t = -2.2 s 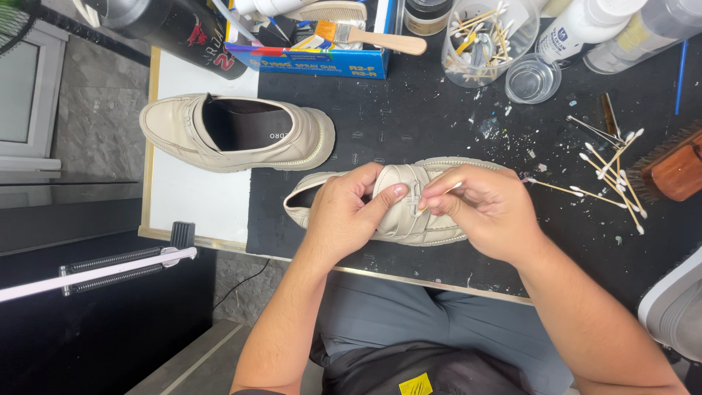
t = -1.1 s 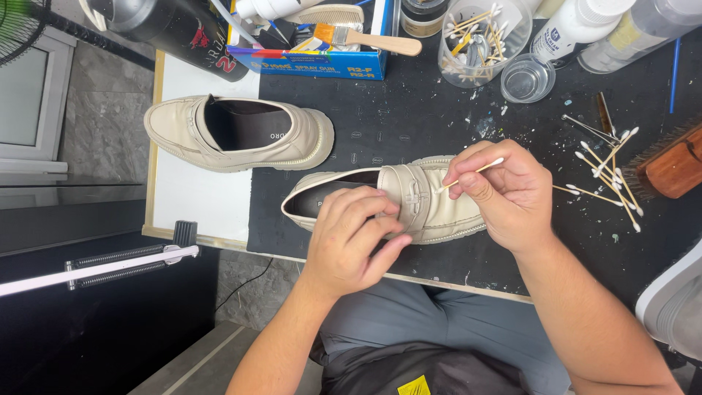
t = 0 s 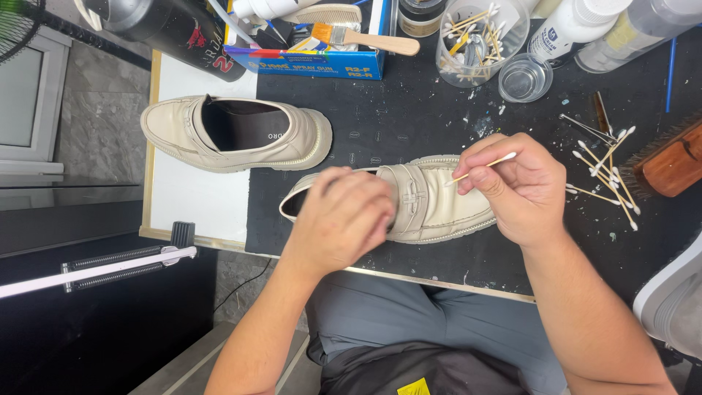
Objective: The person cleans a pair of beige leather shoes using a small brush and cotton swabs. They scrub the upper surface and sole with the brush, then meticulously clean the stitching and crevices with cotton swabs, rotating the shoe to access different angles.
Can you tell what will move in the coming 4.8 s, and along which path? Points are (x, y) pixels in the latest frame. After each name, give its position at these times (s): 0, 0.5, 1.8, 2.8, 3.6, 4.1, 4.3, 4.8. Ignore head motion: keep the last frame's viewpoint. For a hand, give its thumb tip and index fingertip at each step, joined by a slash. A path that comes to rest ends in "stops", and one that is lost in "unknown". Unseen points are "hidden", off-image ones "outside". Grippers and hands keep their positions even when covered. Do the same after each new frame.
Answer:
wooden cotton swab: (480, 169) (438, 209) (453, 189) (469, 178) (455, 182) (521, 125) (576, 104) (544, 98)
left hand: (384, 218)/(385, 206) (395, 216)/(387, 197) (368, 208)/(365, 209) (411, 210)/(414, 204) (352, 219)/(345, 219) (383, 202)/(359, 199) (389, 202)/(364, 204) (395, 202)/(367, 203)
right hand: (476, 171)/(478, 163) (429, 218)/(431, 206) (451, 185)/(454, 178) (456, 178)/(462, 170) (449, 183)/(454, 174) (517, 122)/(515, 117) (577, 93)/(578, 89) (537, 95)/(540, 94)

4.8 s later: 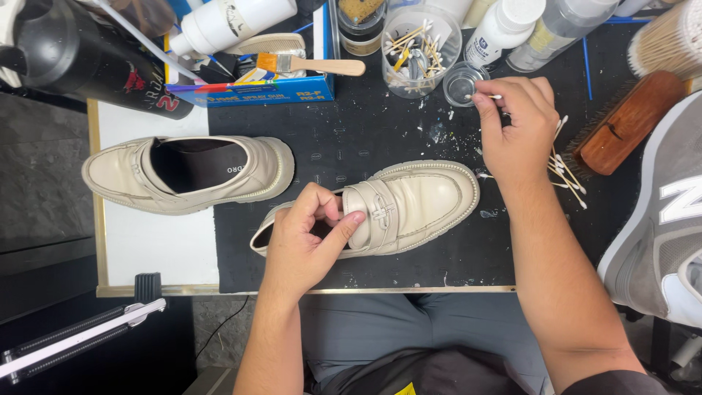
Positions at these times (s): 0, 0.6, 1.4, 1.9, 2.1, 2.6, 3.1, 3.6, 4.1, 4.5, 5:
wooden cotton swab: (483, 97) (402, 195) (393, 200) (385, 208) (384, 208) (395, 192) (397, 198) (394, 196) (395, 192) (402, 186) (384, 200)
left hand: (359, 214)/(331, 220) (352, 212)/(332, 216) (372, 225)/(336, 212) stops
right hand: (476, 95)/(479, 93) (399, 198)/(397, 186) (385, 201)/(384, 196) (390, 206)/(380, 199) (391, 204)/(379, 198) (391, 192)/(391, 188) (387, 199)/(391, 196) (387, 197)/(389, 193) (392, 192)/(393, 190) (400, 188)/(400, 182) (381, 198)/(367, 180)

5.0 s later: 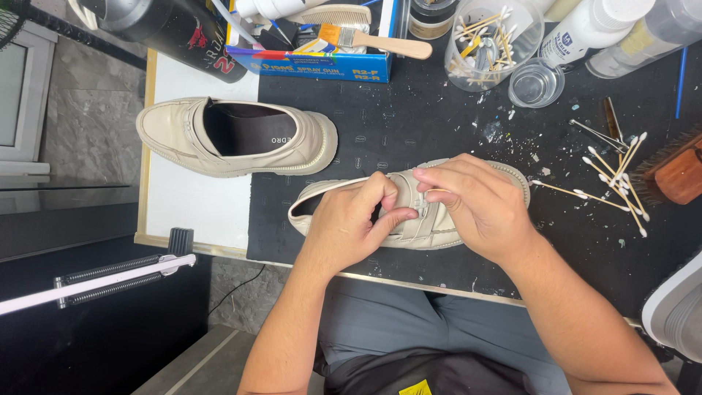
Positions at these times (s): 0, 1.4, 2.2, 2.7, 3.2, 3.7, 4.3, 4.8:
beige leather loafer: (408, 207) (407, 207) (408, 208) (417, 204) (426, 205) (420, 211) (412, 213) (423, 244)
wooden cotton swab: (559, 190) (559, 190) (559, 190) (559, 190) (575, 187) (595, 179) (565, 98) (578, 150)
left hand: (416, 217)/(382, 206) (416, 216)/(382, 207) (416, 218)/(385, 208) (422, 216)/(410, 201) (416, 222)/(406, 202) (422, 231)/(413, 198) (416, 225)/(412, 199) (427, 250)/(425, 229)
right hand: (431, 192)/(422, 171) (432, 186)/(431, 183) (431, 190)/(432, 186) (583, 104)/(608, 84) (570, 193)/(577, 186) (588, 175)/(592, 174) (555, 94)/(557, 87) (568, 145)/(575, 138)

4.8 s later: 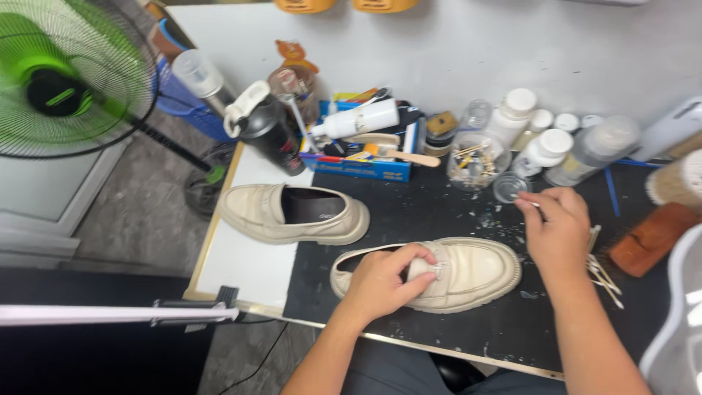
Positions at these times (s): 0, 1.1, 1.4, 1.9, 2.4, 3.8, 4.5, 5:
beige leather loafer: (428, 275) (417, 238) (417, 237) (417, 237) (418, 235) (401, 241) (393, 236) (393, 233)
wooden cotton swab: (528, 201) (439, 251) (440, 251) (443, 250) (452, 232) (541, 209) (514, 188) (428, 259)
left hand: (432, 279)/(429, 263) (412, 232)/(409, 225) (412, 233)/(407, 229) (412, 232)/(407, 228) (412, 233)/(407, 229) (410, 278)/(397, 282) (403, 254)/(395, 256) (409, 263)/(383, 259)
right hand: (523, 201)/(527, 196) (428, 259)/(434, 250) (437, 258)/(436, 250) (434, 249)/(436, 245) (450, 232)/(444, 232) (538, 210)/(539, 206) (512, 193)/(510, 182) (430, 269)/(428, 252)

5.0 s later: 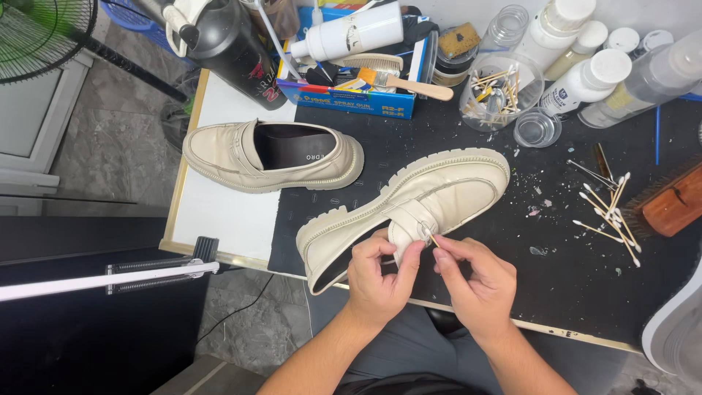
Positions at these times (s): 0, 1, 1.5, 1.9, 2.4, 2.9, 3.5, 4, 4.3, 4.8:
beige leather loafer: (401, 213) (401, 218) (401, 218) (401, 216) (402, 219) (406, 235) (401, 209) (412, 218) stops
wooden cotton swab: (439, 246) (443, 244) (440, 246) (438, 239) (442, 244) (458, 253) (465, 245) (494, 251) (492, 249) (488, 244)
left hand: (416, 247)/(388, 243) (417, 251)/(390, 260) (415, 248)/(389, 258) (417, 249)/(389, 259) (417, 251)/(389, 261) (428, 272)/(399, 283) (406, 238)/(384, 241) (391, 209)/(387, 200) (364, 219)/(370, 210) (399, 220)/(388, 198)
right hand: (439, 254)/(439, 237) (440, 245)/(439, 230) (437, 247)/(437, 233) (439, 241)/(438, 231) (445, 249)/(441, 238) (455, 259)/(452, 250) (465, 250)/(465, 243) (494, 253)/(498, 244) (493, 252)/(496, 245) (487, 248)/(490, 237)

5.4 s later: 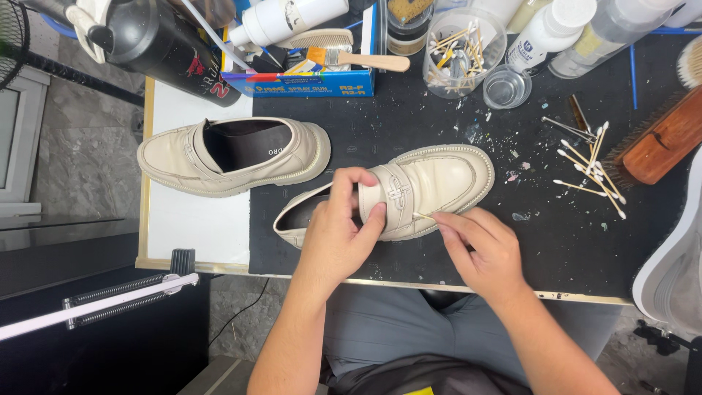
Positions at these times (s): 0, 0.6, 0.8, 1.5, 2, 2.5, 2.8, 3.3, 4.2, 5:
beige leather loafer: (386, 200) (386, 199) (385, 199) (375, 204) (377, 202) (373, 209) stops
wooden cotton swab: (437, 219) (437, 210) (442, 207) (532, 105) (524, 149) (436, 224) (434, 222) (433, 219) (432, 219) (426, 230)
left hand: (382, 207)/(369, 180) (387, 208)/(381, 176) (395, 214)/(379, 168) (389, 222)/(414, 203) (396, 221)/(414, 190) (390, 232)/(400, 191) stops
right hand: (445, 225)/(442, 212) (454, 214)/(441, 205) (455, 212)/(446, 201) (535, 107)/(536, 109) (521, 148)/(525, 147) (427, 227)/(439, 221) (425, 225)/(437, 221) (423, 219)/(435, 218) (421, 216)/(434, 217) (414, 233)/(430, 230)

